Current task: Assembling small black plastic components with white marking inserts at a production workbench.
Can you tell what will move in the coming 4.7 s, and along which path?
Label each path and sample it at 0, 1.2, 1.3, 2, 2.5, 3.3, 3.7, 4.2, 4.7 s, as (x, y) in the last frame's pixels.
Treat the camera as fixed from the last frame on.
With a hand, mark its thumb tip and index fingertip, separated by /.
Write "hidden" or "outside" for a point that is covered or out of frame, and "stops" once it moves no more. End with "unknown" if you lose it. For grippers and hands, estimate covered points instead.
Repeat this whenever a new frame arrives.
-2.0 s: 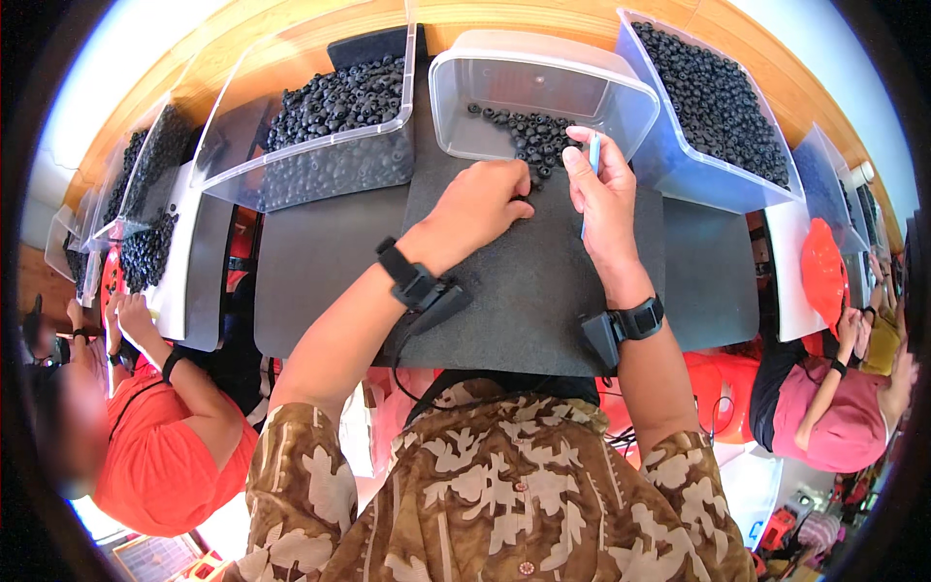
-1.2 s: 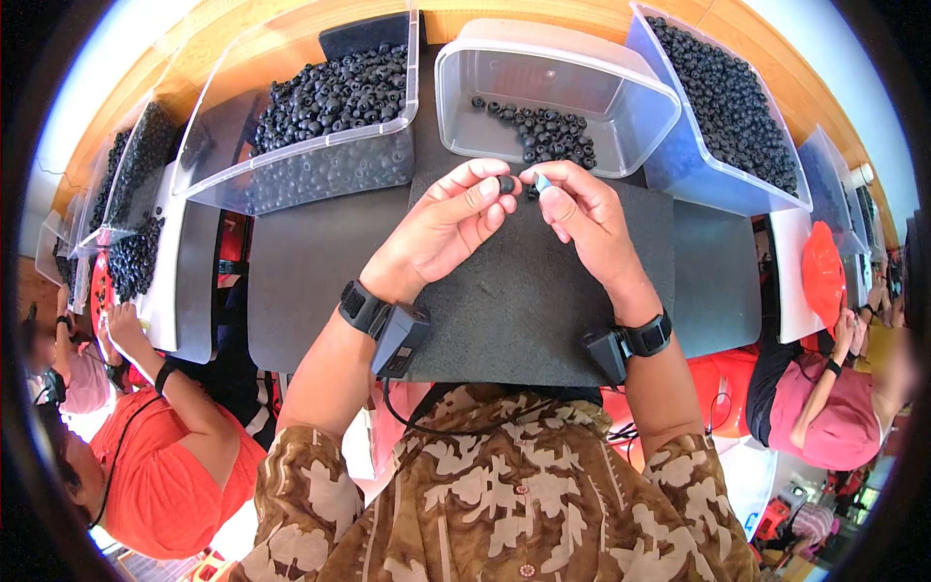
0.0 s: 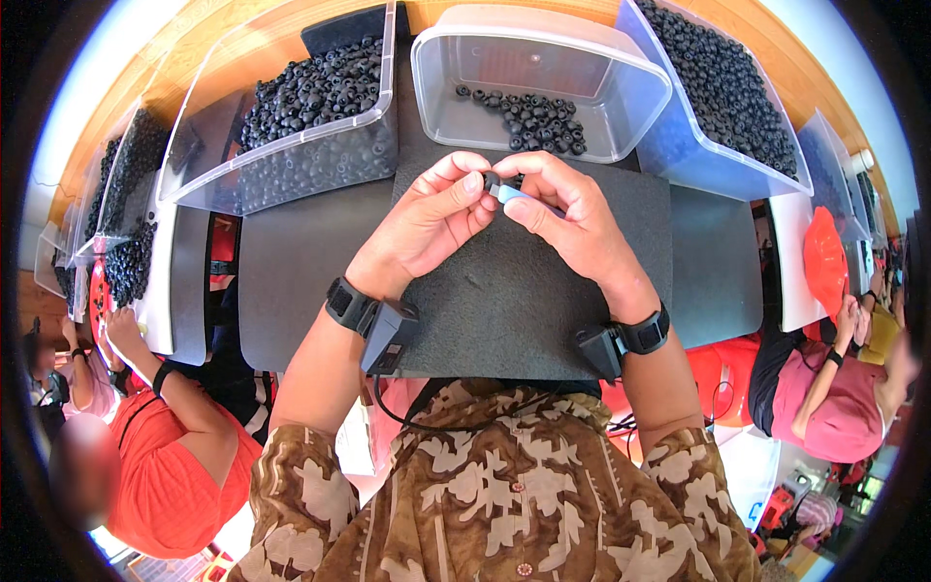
light blue craft knife: (512, 195) (570, 148) (574, 147) (590, 139) (591, 138) (549, 168) (556, 174) (534, 170) (515, 185)
small black plastic ring: (490, 182) (281, 38) (278, 42) hidden hidden hidden hidden hidden hidden
small black plastic ring: hidden hidden hidden hidden hidden (508, 171) (513, 185) (492, 162) (496, 168)
left hand: (469, 178)/(482, 166) (298, 62)/(291, 40) (279, 54)/(270, 31) (511, 190)/(504, 175) (506, 181)/(494, 161) (487, 165)/(506, 162) (494, 177)/(505, 170) (469, 158)/(487, 148) (474, 165)/(487, 156)
right hand: (510, 205)/(503, 175) (544, 155)/(549, 125) (546, 151)/(551, 121) (565, 139)/(569, 119) (567, 136)/(567, 116) (515, 186)/(519, 160) (520, 190)/(523, 180) (539, 177)/(526, 158) (519, 196)/(506, 160)

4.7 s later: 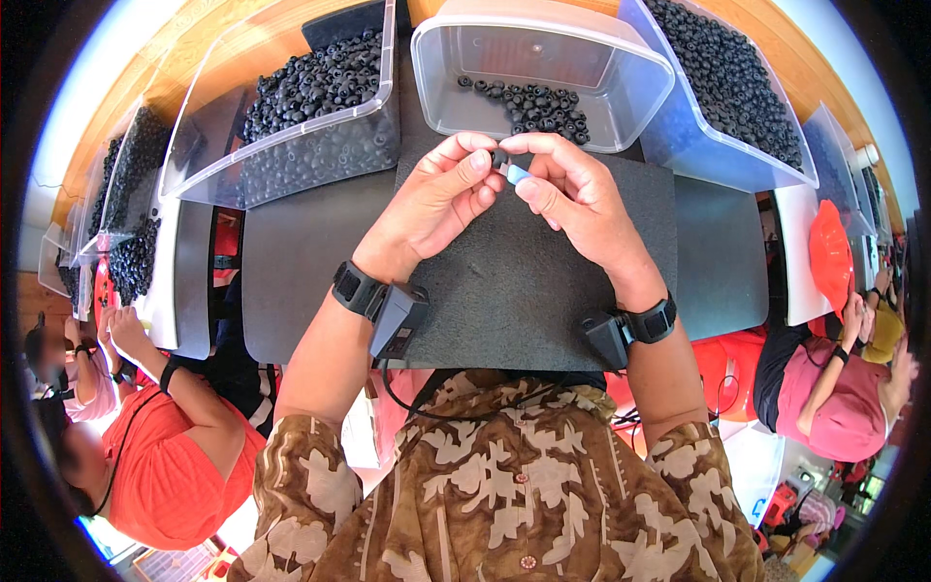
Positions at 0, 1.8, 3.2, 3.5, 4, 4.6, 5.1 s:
light blue craft knife: (518, 175) (530, 161) (605, 131) (583, 149) (520, 171) (515, 176) (514, 179)
left hand: (476, 155)/(490, 146) (492, 164)/(498, 162) (530, 186)/(539, 169) (503, 166)/(513, 154) (474, 150)/(486, 143) (478, 155)/(491, 148) (476, 162)/(484, 158)
right hand: (522, 185)/(509, 149) (519, 170)/(512, 132) (578, 125)/(580, 103) (577, 131)/(566, 109) (524, 179)/(513, 149) (517, 187)/(509, 154) (516, 190)/(506, 165)

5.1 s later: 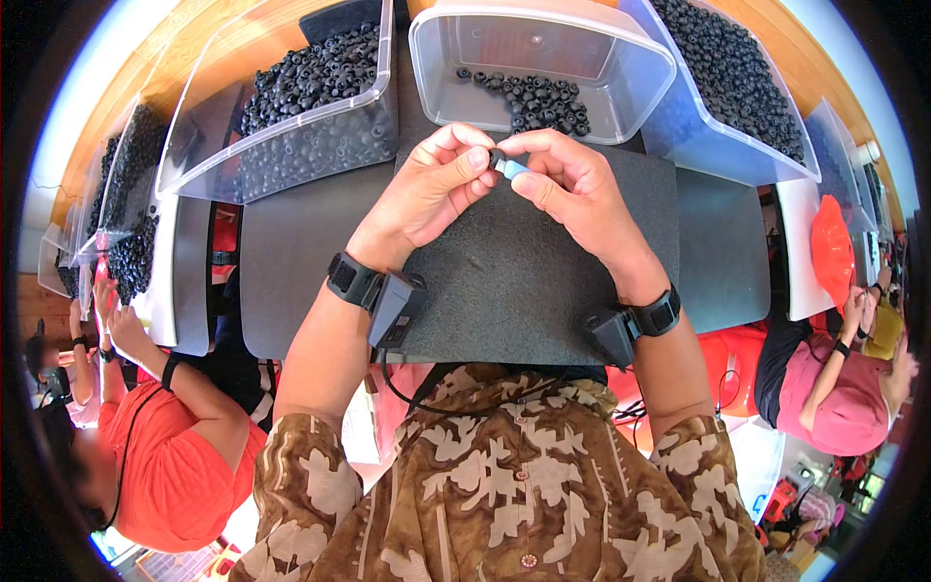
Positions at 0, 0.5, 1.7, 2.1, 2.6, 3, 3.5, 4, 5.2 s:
light blue craft knife: (514, 170) (527, 155) (594, 125) (600, 124) (527, 147) (513, 164) (513, 168) (519, 162) (592, 119)
small black plastic ring: hidden hidden hidden hidden (492, 141) (495, 147) (497, 151) (498, 162) hidden
left hand: (475, 153)/(483, 149) (490, 152)/(497, 151) (523, 146)/(520, 129) (516, 140)/(511, 131) (468, 140)/(484, 129) (473, 145)/(486, 133) (473, 148)/(486, 137) (477, 157)/(487, 149) (413, 58)/(422, 41)
right hand: (516, 181)/(505, 156) (518, 165)/(511, 133) (567, 118)/(565, 100) (572, 116)/(567, 98) (529, 157)/(518, 140) (515, 175)/(504, 136) (516, 179)/(506, 144) (516, 177)/(503, 155) (570, 121)/(565, 101)

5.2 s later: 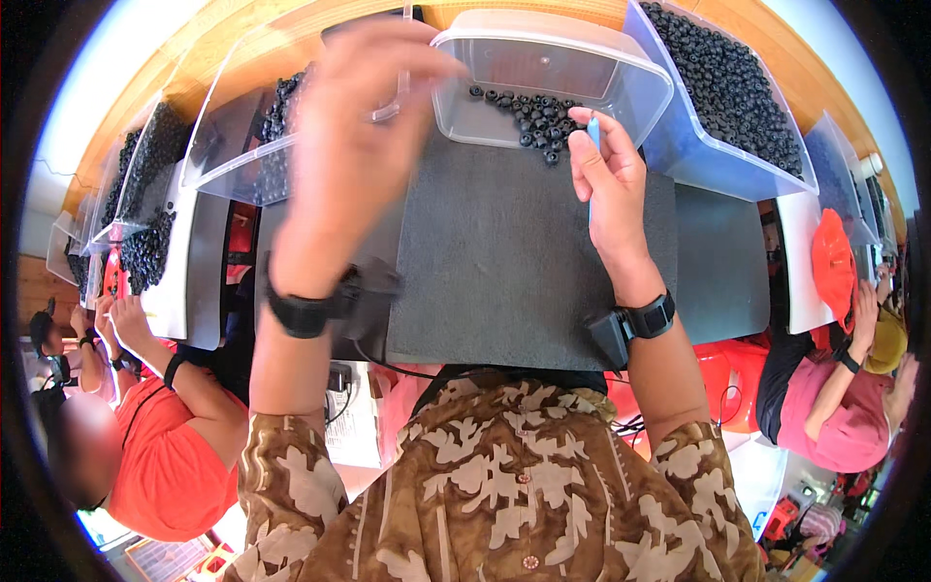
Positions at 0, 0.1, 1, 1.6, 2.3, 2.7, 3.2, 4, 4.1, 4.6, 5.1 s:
light blue craft knife: (594, 135) (601, 137) (577, 141) (549, 153) (524, 167) (521, 172) (525, 171) (520, 175) (519, 176) (520, 177) (549, 173)
small black plastic ring: hidden hidden (504, 154) (501, 160) (505, 158) (504, 157) (506, 156) (503, 162) (502, 162) (510, 168) (517, 173)
left hand: (429, 76)/(438, 61) (508, 134)/(522, 119) (493, 153)/(512, 138) (481, 157)/(497, 142) (489, 163)/(495, 146) stops
right hand: (572, 138)/(568, 119) (580, 132)/(577, 115) (572, 134)/(557, 121) (552, 155)/(534, 135) (528, 174)/(517, 147) (523, 183)/(513, 149) (526, 181)/(518, 147) (522, 188)/(514, 152) (521, 188)/(512, 153) (520, 189)/(512, 155) (521, 186)/(522, 154)

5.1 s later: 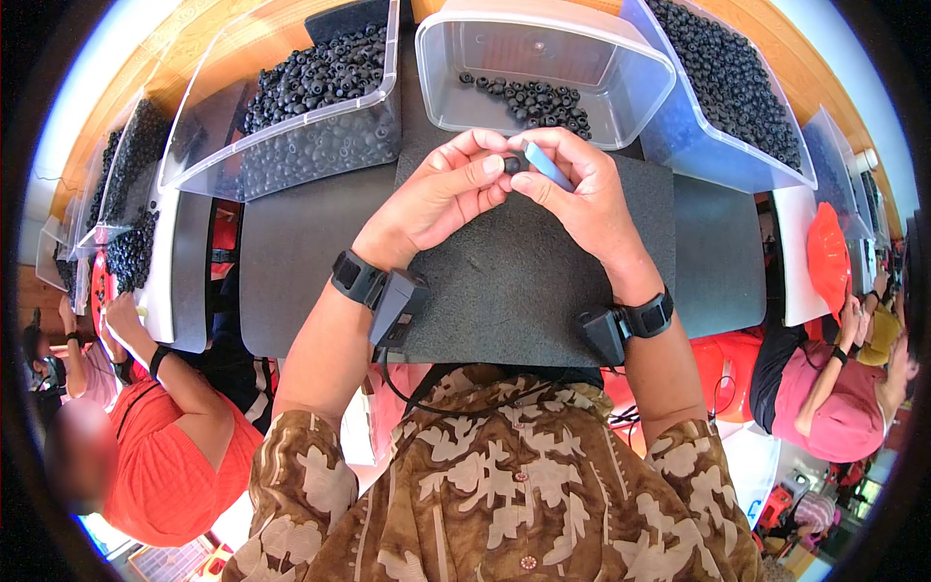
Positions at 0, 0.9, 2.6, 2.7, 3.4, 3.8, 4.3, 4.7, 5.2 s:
light blue craft knife: (545, 164) (538, 148) (516, 175) (516, 173) (514, 172) (555, 140) (568, 148) (582, 144) (606, 135)
left hand: (490, 160)/(501, 147) (483, 146)/(499, 139) (483, 156)/(487, 150) (482, 156)/(487, 151) (480, 156)/(485, 154) (479, 153)/(483, 150) (496, 163)/(493, 158) (421, 74)/(431, 43) (514, 108)/(498, 64)
right hand: (516, 177)/(517, 145) (539, 159)/(533, 136) (515, 185)/(506, 155) (514, 185)/(505, 157) (517, 182)/(501, 160) (546, 145)/(531, 124) (536, 153)/(538, 131) (549, 139)/(551, 126) (581, 121)/(567, 116)

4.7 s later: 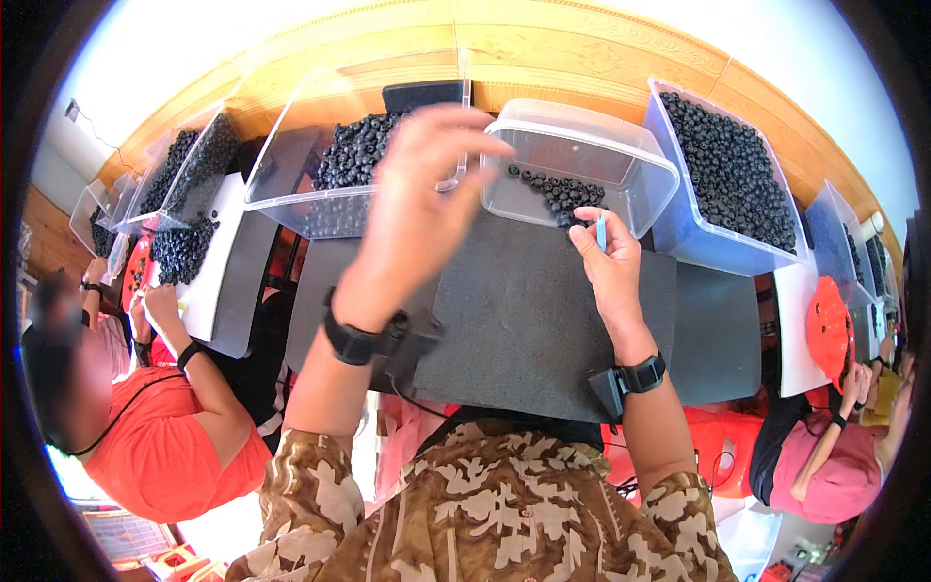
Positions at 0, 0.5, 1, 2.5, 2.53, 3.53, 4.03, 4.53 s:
light blue craft knife: (601, 234) (621, 227) (626, 224) (625, 218) (625, 218) (632, 216) (641, 218) (640, 218)
handful of black plastic rings: hidden (552, 190) (556, 222) (555, 272) (555, 272) (556, 291) stops
left hand: (486, 172)/(497, 150) (549, 198)/(539, 158) (545, 233)/(556, 215) (585, 221)/(584, 205) (585, 225)/(585, 210) (580, 212)/(593, 186) (581, 220)/(588, 198) (581, 224)/(578, 212)
right hand: (575, 229)/(577, 217) (602, 215)/(591, 209) (610, 208)/(599, 205) (607, 209)/(601, 211) (608, 209)/(601, 211) (611, 208)/(609, 209) (622, 206)/(616, 211) (621, 207)/(616, 211)

